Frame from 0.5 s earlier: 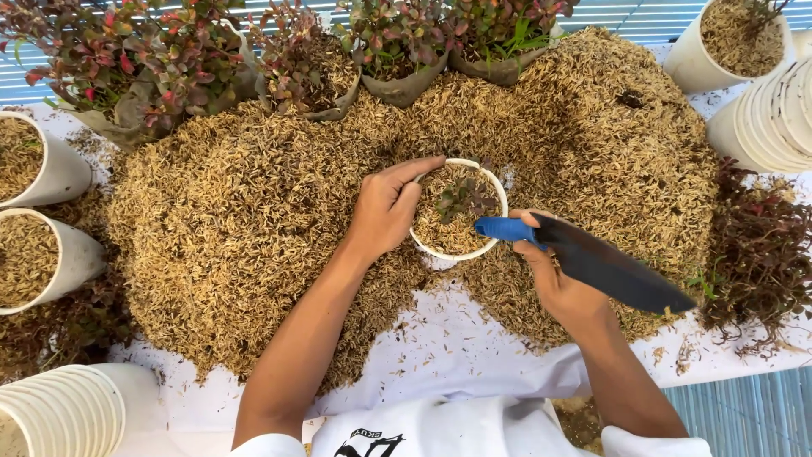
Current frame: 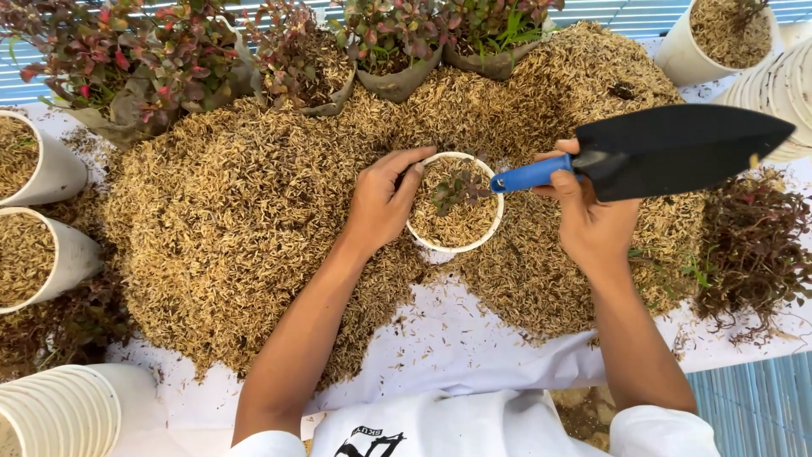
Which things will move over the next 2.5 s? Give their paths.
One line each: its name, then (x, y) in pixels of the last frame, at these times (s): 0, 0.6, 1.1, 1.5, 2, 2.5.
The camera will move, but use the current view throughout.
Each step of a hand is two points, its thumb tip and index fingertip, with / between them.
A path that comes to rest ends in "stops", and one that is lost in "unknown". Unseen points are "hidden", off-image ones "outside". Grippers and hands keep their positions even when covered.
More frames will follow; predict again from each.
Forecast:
black garden trowel with blue handle: (641, 155) (574, 114) (532, 104) (582, 114) (591, 161) (612, 204)
right hand: (558, 171)/(561, 146) (509, 142)/(508, 119) (474, 139)/(471, 118) (515, 142)/(513, 118) (522, 177)/(521, 151) (532, 205)/(538, 176)

